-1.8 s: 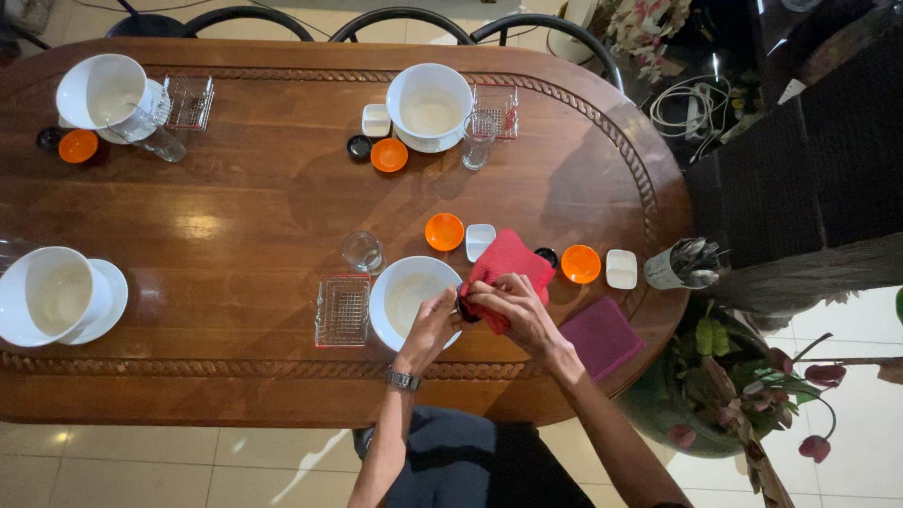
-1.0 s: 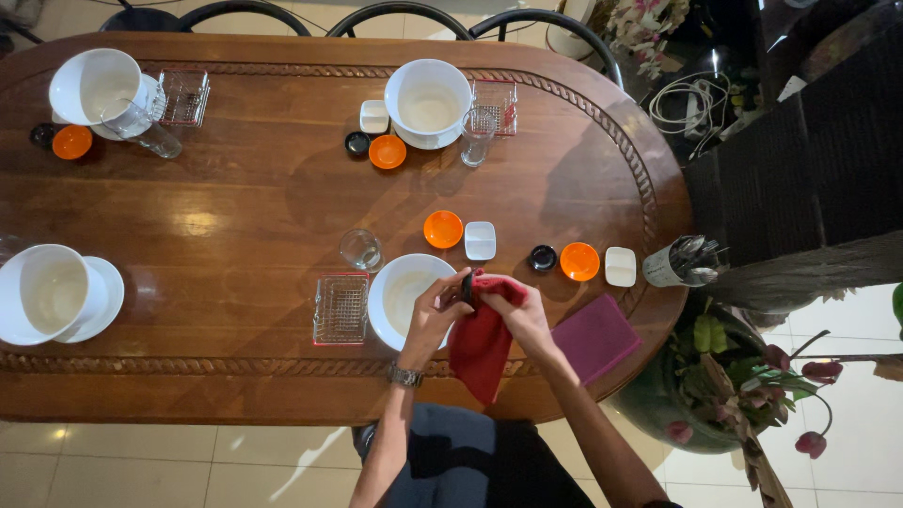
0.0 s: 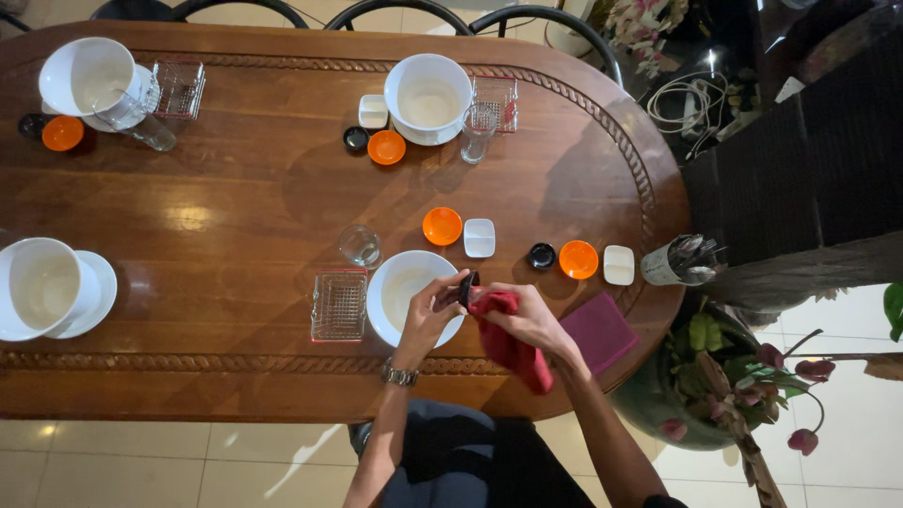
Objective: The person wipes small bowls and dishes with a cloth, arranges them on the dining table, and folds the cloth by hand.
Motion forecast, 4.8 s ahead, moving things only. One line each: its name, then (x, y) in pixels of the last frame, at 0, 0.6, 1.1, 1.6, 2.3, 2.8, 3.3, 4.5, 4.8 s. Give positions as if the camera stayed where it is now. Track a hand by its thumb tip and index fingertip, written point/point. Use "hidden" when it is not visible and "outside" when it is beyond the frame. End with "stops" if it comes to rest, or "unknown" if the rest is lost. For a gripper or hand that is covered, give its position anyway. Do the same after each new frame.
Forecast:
small black bowl: (468, 289) (452, 278) (467, 285) (447, 286) (458, 287) (457, 290) (470, 289) stops
red cloth: (511, 341) (494, 341) (487, 314) (472, 300) (473, 299) (481, 301) (486, 301) (481, 293) (485, 306)
left hand: (470, 308)/(466, 272) (451, 287)/(444, 267) (474, 302)/(460, 263) (459, 293)/(447, 272) (467, 298)/(461, 264) (471, 298)/(452, 258) (472, 304)/(473, 268) (466, 297)/(469, 267) (451, 295)/(461, 266)
right hand: (488, 318)/(478, 306) (489, 310)/(482, 292) (485, 299)/(486, 261) (486, 334)/(471, 277) (487, 326)/(475, 274) (490, 335)/(480, 280) (493, 326)/(486, 275) (491, 320)/(485, 268) (486, 312)/(487, 262)

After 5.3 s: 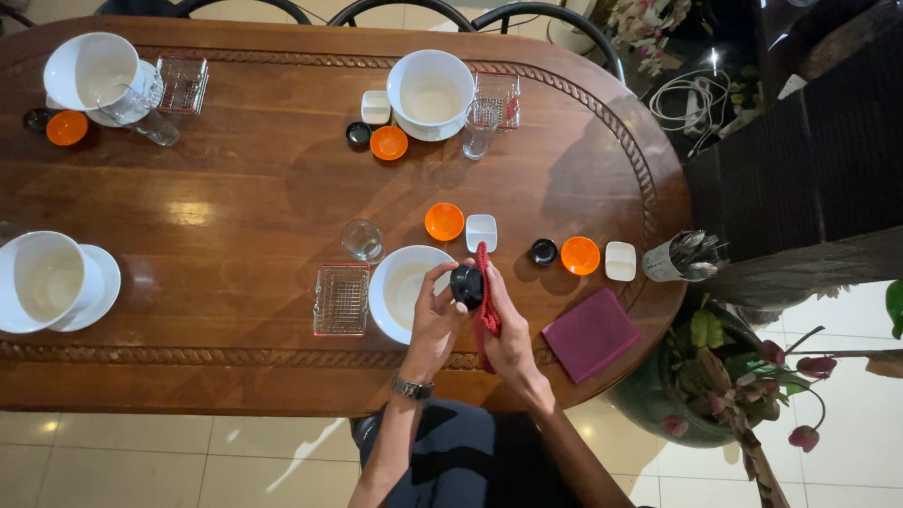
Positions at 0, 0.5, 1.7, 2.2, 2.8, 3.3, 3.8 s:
small black bowl: (467, 285) (453, 272) (461, 284) (440, 276) (439, 235) (434, 228) (436, 211)
red cloth: (485, 303) (478, 295) (553, 317) (548, 334) (531, 322) stops
small orange bowl: (444, 222) (444, 222) (444, 222) (444, 222) (444, 222) (453, 220) (451, 192)
white divided sauce dish: (481, 231) (481, 231) (481, 231) (481, 231) (486, 221) (487, 223) (496, 219)
left hand: (465, 305)/(456, 263) (460, 289)/(438, 258) (468, 288)/(462, 265) (463, 283)/(452, 264) (455, 255)/(440, 206) (453, 255)/(441, 213) (462, 234)/(441, 185)
right hand: (482, 314)/(491, 264) (480, 336)/(476, 280) (528, 327)/(509, 288) (489, 326)/(497, 305) (468, 267)/(499, 224) (472, 264)/(500, 224) (488, 255)/(521, 213)

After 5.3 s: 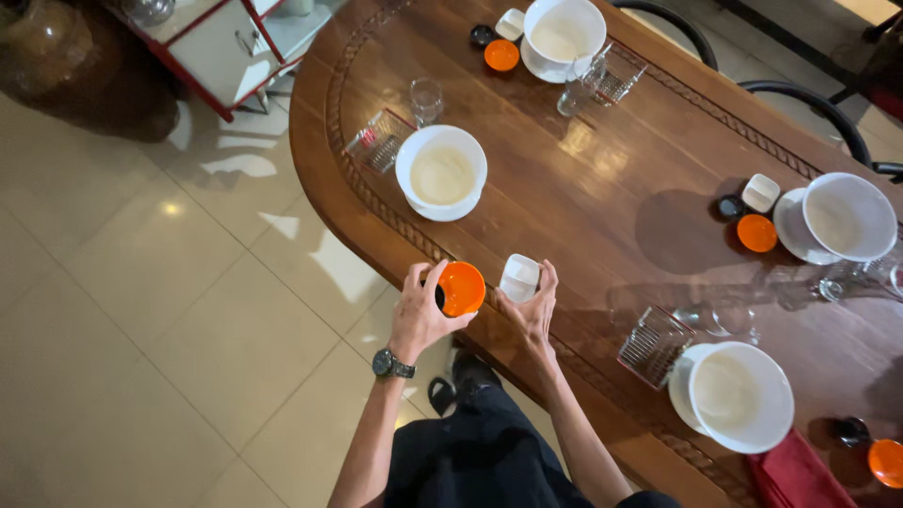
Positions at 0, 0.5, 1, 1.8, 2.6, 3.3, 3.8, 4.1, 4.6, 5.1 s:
small black bowl: (439, 295) (440, 214) (455, 181) (481, 161) (514, 156) (518, 173) (531, 183) (537, 197) (532, 225) (528, 219)
small orange bowl: (460, 288) (460, 207) (475, 176) (500, 155) (511, 188) (507, 177) (507, 177) (507, 177) (509, 203) (509, 206)
white divided sauce dish: (519, 278) (505, 247) (507, 230) (498, 239) (498, 239) (495, 242) stops
left hand: (471, 314)/(443, 261) (466, 248)/(450, 196) (469, 225)/(465, 175) (486, 206)/(496, 160) (514, 179)/(522, 168) (515, 192)/(522, 188) (528, 211)/(551, 186) (533, 221)/(559, 194) (508, 201)/(536, 195) (502, 205)/(524, 206)
right hand: (499, 290)/(550, 261) (485, 260)/(528, 239) (485, 241)/(527, 227) (519, 220)/(519, 216) (521, 219)/(521, 217) (510, 232)/(511, 228) (538, 214)/(530, 217) (539, 218)/(538, 216) (540, 243)/(541, 243) (532, 240)/(539, 237)

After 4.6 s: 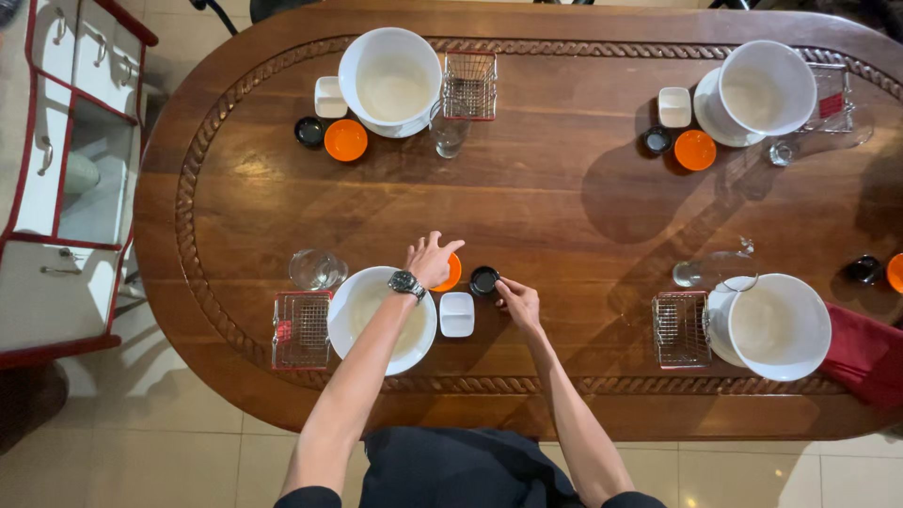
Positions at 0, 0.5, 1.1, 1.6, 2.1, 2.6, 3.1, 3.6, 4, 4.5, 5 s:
white divided sauce dish: (456, 315) (456, 315) (456, 315) (452, 317) (455, 314) (479, 310) stops
left hand: (441, 265)/(462, 240) (436, 270)/(457, 254) (437, 268)/(455, 254) (441, 265)/(456, 249) (442, 267)/(452, 249) (455, 286)/(465, 270) (562, 339)/(572, 328) (755, 439)/(774, 429) (878, 495)/(896, 485) outside outside
right hand: (498, 282)/(497, 276) (488, 282)/(490, 271) (487, 281)/(489, 272) (472, 318)/(478, 312) (471, 319)/(475, 313) (491, 308)/(487, 301) (587, 341)/(587, 325) (740, 440)/(750, 423) (855, 498)/(861, 478) outside outside

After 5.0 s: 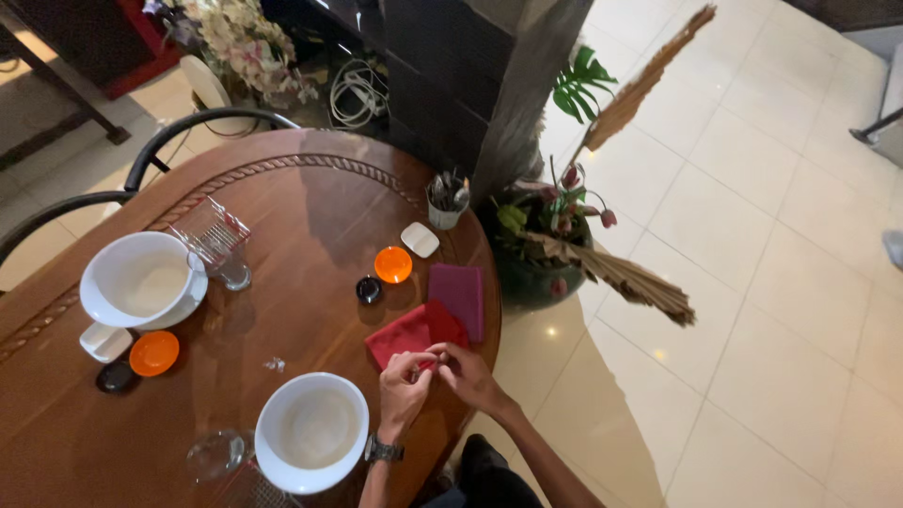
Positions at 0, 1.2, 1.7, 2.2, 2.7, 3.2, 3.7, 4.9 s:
red cloth: (412, 336) (412, 336) (412, 336) (412, 336) (412, 336) (430, 338) (352, 382) (361, 383)
cream divided sauce dish: (419, 238) (423, 245) (410, 245) (348, 312) (344, 378) (338, 397) hidden hidden
left hand: (428, 369)/(432, 357) (427, 266)/(404, 242) (396, 255)/(377, 247) (344, 316)/(325, 301) (345, 372)/(314, 352) (329, 391)/(311, 369) (337, 382)/(324, 361) (320, 389)/(318, 357)
right hand: (438, 366)/(428, 353) (430, 262)/(432, 253) (428, 265)/(423, 254) (407, 353)/(394, 336) (416, 385)/(393, 360) (419, 356)/(408, 348) (378, 415)/(350, 378) (379, 410)/(346, 373)

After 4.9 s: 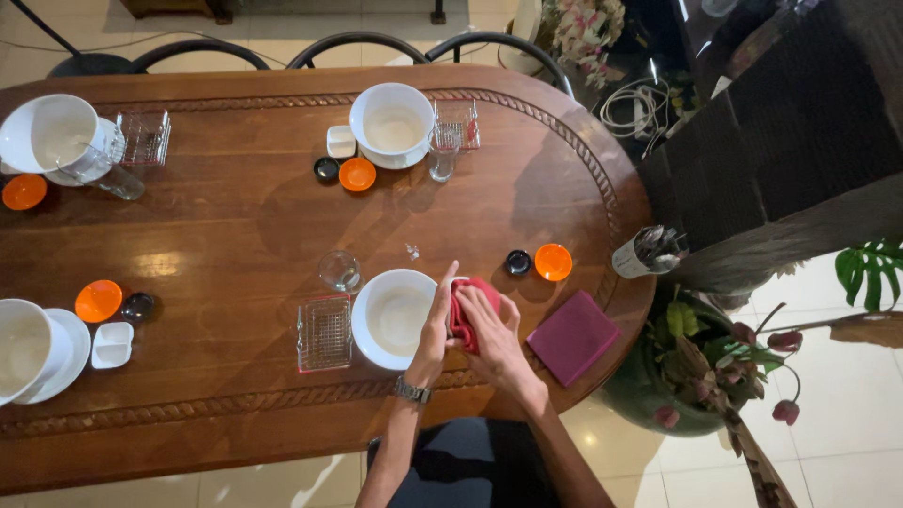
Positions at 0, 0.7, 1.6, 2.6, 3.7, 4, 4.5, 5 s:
red cloth: (474, 310) (473, 323) (478, 328) (480, 321) (488, 332) (481, 345) stops
left hand: (442, 287)/(453, 266) (444, 290)/(453, 268) (448, 293)/(463, 274) (451, 293)/(464, 280) (453, 295)/(463, 283) (446, 294)/(461, 284) (442, 292)/(458, 280) (440, 289)/(454, 278)
right hand: (459, 341)/(463, 294) (467, 317)/(462, 302) (471, 332)/(462, 308) (468, 316)/(473, 298) (477, 330)/(472, 303) (471, 323)/(466, 300) stops

